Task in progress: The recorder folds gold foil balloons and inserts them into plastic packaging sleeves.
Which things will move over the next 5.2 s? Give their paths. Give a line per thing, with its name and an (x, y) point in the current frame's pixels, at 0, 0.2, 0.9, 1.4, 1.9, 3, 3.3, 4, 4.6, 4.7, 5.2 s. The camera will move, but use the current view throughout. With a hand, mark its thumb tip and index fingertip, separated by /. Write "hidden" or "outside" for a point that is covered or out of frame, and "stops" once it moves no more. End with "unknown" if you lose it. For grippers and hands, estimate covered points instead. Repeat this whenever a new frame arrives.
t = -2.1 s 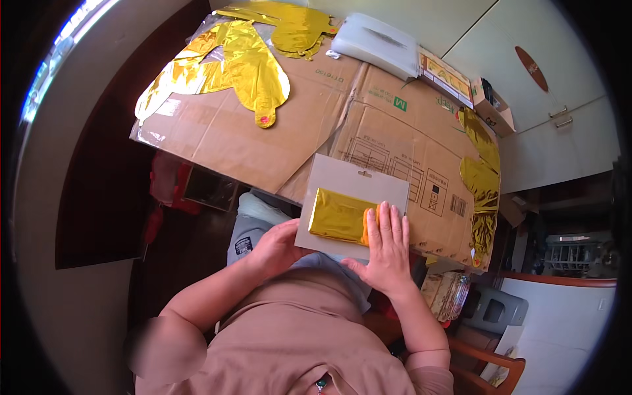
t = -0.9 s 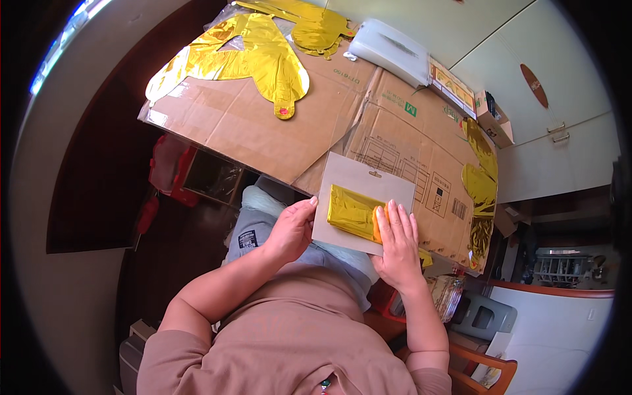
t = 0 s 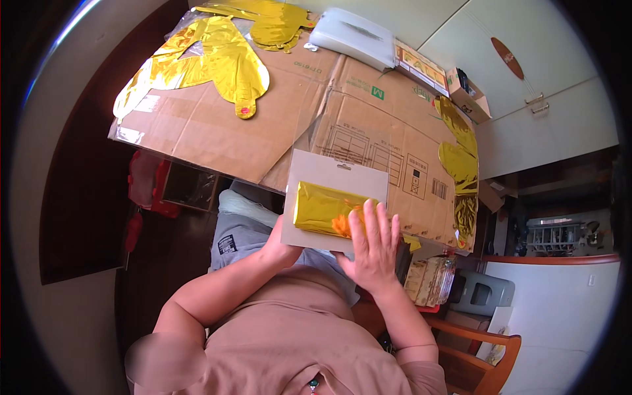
clear sleeve with card and folded gold balloons: (336, 203) (337, 203) (336, 173) (325, 168) (325, 167) (350, 169) stops
left hand: (314, 215)/(322, 204) (316, 220)/(324, 208) (320, 225)/(325, 229) (316, 223)/(321, 227) (290, 248)/(284, 234) (332, 215)/(344, 161) (323, 210)/(335, 186) (326, 202)/(331, 194) (331, 198)/(333, 192) stops
right hand: (340, 249)/(353, 213) (341, 250)/(338, 240) (342, 216)/(341, 204) (331, 215)/(336, 206) (320, 211)/(342, 180) (351, 189)/(380, 161) (390, 217)/(401, 202) (361, 226)/(367, 207) (352, 213)/(388, 191) (352, 215)/(386, 193) (354, 218)/(384, 197)

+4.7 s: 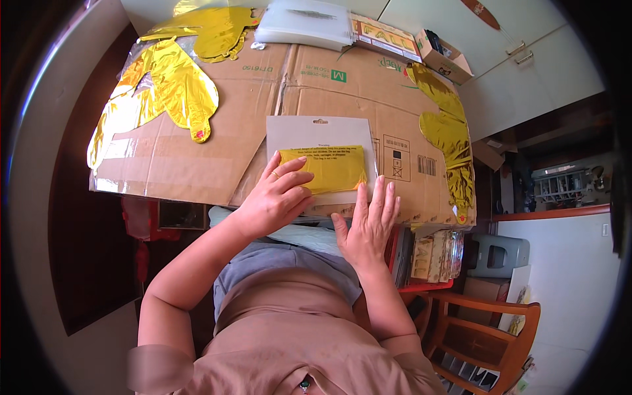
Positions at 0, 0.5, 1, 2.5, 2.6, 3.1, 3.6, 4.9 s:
left hand: (307, 200)/(307, 193) (307, 200)/(307, 193) (306, 202)/(308, 194) (317, 217)/(301, 143) (308, 217)/(297, 141) (278, 221)/(267, 163) unknown
right hand: (332, 213)/(366, 183) (335, 216)/(364, 188) (302, 228)/(312, 199) (338, 193)/(365, 147) (350, 191)/(375, 149) (365, 213)/(384, 181) (355, 214)/(365, 187) (453, 59)/(452, 58)

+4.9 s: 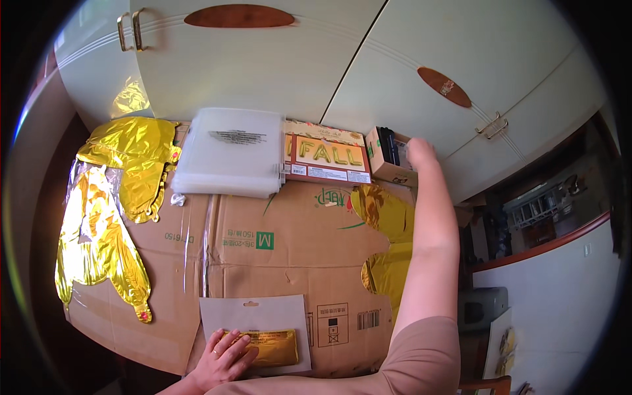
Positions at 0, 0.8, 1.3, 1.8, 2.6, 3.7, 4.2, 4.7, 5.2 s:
clear sleeve with card and folded gold balloons: (256, 337) (255, 339) (256, 340) (255, 341) (254, 343) (258, 342) (258, 343) (257, 344) (255, 356)
thin clear plastic straw: hidden (306, 366) (309, 359) (308, 349) stops
thin clear adhesive backing strip: hidden hidden hidden hidden hidden hidden (301, 373) (287, 380) outside
left hand: (246, 366)/(254, 353) (253, 365)/(255, 360) (257, 365)/(254, 363) (259, 367)/(256, 363) (258, 371)/(259, 363) (253, 369)/(264, 363) (253, 369)/(264, 362) (252, 368)/(264, 361) (256, 393)/(272, 392)
right hand: (413, 154)/(412, 150) (319, 379)/(320, 374) (314, 373)/(319, 369) (308, 368)/(305, 360) (315, 368)/(319, 363) (313, 373)/(320, 375) (315, 373)/(320, 374) (302, 393)/(305, 394) outside

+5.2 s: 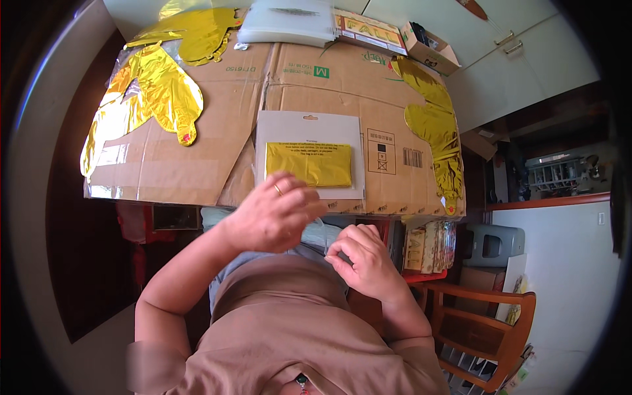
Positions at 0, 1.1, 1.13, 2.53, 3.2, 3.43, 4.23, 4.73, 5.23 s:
thin clear adhesive backing strip: (323, 235) (179, 221) (179, 223) hidden hidden hidden hidden hidden hidden
left hand: (301, 219)/(323, 208) (169, 232)/(169, 229) (167, 231)/(167, 228) (158, 206)/(156, 202) (158, 199)/(154, 194) (156, 204)/(152, 199) (258, 227)/(262, 200) (259, 214)/(264, 204) (259, 204)/(254, 202)
right hand: (330, 259)/(338, 256) (342, 205)/(333, 187) (345, 205)/(335, 187) (355, 204)/(346, 187) (354, 206)/(346, 188) (352, 208)/(344, 187) (346, 223)/(347, 189) (353, 218)/(356, 207) (357, 205)/(366, 207)

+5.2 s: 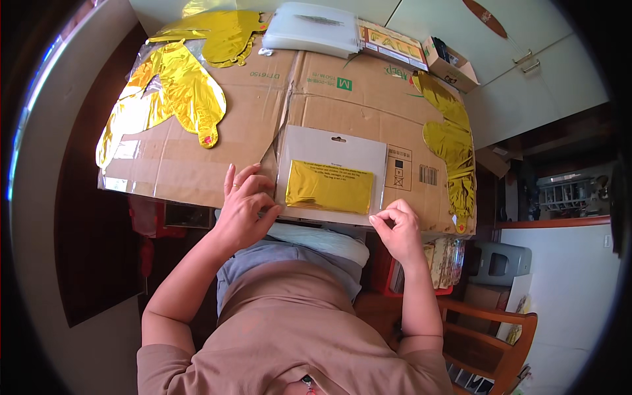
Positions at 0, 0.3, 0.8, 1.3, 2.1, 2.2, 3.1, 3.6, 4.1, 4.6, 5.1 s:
clear sleeve with card and folded gold balloons: (332, 176) (330, 176) (328, 174) (333, 176) (331, 190) (332, 193) (465, 243) hidden hidden hidden hidden
left hand: (276, 210)/(271, 208) (278, 211)/(271, 211) (325, 237)/(338, 194) (303, 231)/(306, 186) (284, 221)/(296, 197) (283, 224)/(296, 200) (218, 217)/(224, 207) (187, 184)/(184, 178) (213, 128)/(207, 123) (204, 115)/(204, 118) (204, 124)/(199, 112)
right hand: (371, 218)/(379, 220) (371, 219)/(381, 220) (343, 205)/(368, 172) (352, 206)/(373, 178) (380, 234)/(376, 238) (372, 235)/(365, 239) (458, 257)/(455, 257) (489, 247)/(488, 242) (254, 119)/(255, 117) (224, 125)/(226, 116) (212, 124)/(211, 96)

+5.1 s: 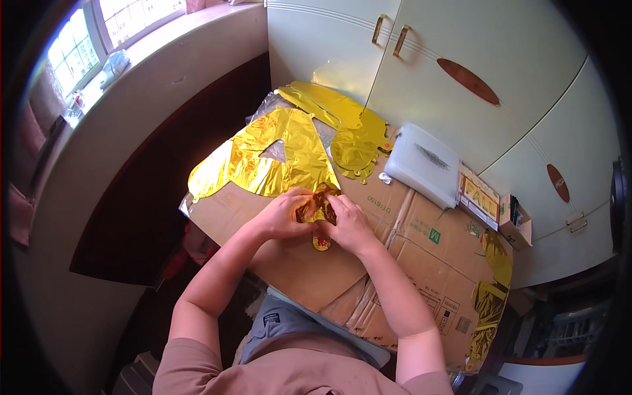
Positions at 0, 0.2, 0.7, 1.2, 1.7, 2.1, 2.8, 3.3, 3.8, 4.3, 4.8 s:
gold foil letter A balloon: (276, 158) (275, 157) (264, 136) (219, 99) (136, 84) (238, 158) (400, 267) (389, 273) stops
left hand: (314, 224)/(312, 207) (303, 197)/(303, 196) (247, 108)/(252, 110) (150, 64)/(153, 67) (94, 47)/(102, 60) (326, 220)/(327, 203) (355, 291)/(368, 272) (358, 190)/(358, 180) (375, 149)/(375, 148) (380, 139)/(369, 135) (375, 149)/(380, 149)
right hand: (318, 224)/(326, 197) (319, 223)/(325, 204) (301, 183)/(312, 170) (285, 179)/(299, 156) (285, 178)/(299, 156) (343, 148)/(325, 149) (440, 283)/(451, 273) (446, 264)/(453, 250) (412, 184)/(412, 181) (388, 149)/(387, 146) (388, 149)/(385, 149)

